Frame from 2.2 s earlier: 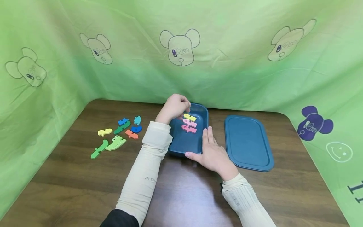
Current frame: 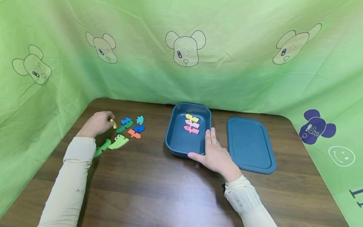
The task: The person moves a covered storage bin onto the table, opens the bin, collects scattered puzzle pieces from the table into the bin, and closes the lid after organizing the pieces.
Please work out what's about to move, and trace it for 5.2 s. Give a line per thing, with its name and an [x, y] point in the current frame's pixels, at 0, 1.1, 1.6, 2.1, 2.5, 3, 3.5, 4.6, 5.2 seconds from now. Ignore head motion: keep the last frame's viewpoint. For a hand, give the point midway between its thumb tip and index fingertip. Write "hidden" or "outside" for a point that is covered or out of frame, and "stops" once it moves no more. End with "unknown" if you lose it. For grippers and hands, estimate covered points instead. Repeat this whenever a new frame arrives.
yellow puzzle piece: [113, 124] [142, 117] [160, 117] [176, 117] [189, 115] [198, 111] [202, 109] [193, 130] [192, 136]
left hand: [123, 121] [148, 115] [165, 115] [181, 114] [193, 111] [201, 108] [206, 106] [201, 126] [196, 131]

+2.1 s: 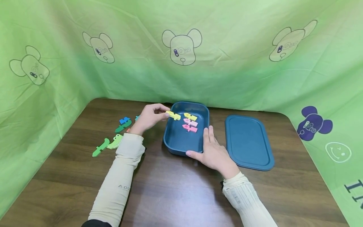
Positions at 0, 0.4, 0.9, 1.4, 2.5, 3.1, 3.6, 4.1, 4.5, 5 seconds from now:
yellow puzzle piece: [174, 115] [186, 113] [195, 110] [199, 107] [191, 128] [190, 134] stops
left hand: [179, 112] [191, 110] [199, 106] [203, 104] [199, 124] [194, 130] [200, 112] [166, 120] [137, 131] [107, 152]

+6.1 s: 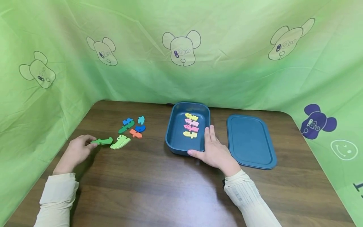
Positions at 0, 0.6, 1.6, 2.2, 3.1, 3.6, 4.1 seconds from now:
long bright green puzzle piece: [102, 142] [116, 133] [160, 124] [177, 125] [190, 135] [190, 139] [190, 142]
left hand: [106, 142] [119, 133] [164, 124] [180, 124] [193, 134] [194, 137] [195, 138]

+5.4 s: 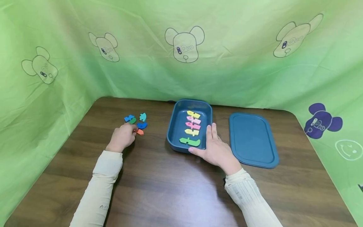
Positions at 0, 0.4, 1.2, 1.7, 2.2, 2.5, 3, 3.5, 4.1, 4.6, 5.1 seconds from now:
orange puzzle piece: [140, 132] [147, 136] [150, 134] [157, 123] [170, 116] [176, 112] [182, 108] [183, 110] [183, 111] [183, 109] [183, 120]
left hand: [146, 132] [152, 135] [155, 135] [163, 125] [176, 118] [182, 115] [189, 111] stops

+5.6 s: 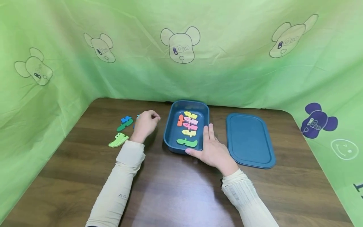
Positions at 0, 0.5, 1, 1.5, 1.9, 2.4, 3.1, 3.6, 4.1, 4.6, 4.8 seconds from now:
long dark green puzzle piece: [125, 125] [125, 125] [124, 125] [125, 124] [128, 121] [138, 118] [158, 119] [169, 120] [177, 125] [177, 129] [176, 129]
left hand: [169, 118] [140, 124] [128, 128] [130, 131] [133, 125] [144, 123] [164, 124] [176, 125] [183, 130] stops

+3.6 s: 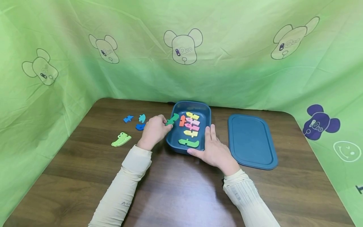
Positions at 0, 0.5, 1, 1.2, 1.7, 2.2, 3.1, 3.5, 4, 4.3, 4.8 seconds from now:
long dark green puzzle piece: [172, 120] [179, 125] [179, 129] [178, 129] [177, 135] stops
small blue puzzle piece: [128, 119] [128, 119] [128, 119] [128, 119] [128, 119] [128, 119] [128, 119] [128, 118] [128, 119] [130, 116] [145, 108]
left hand: [178, 125] [185, 130] [187, 131] [187, 131] [185, 131] [181, 124] [137, 118] [135, 124] [134, 121] [136, 117] [151, 110]

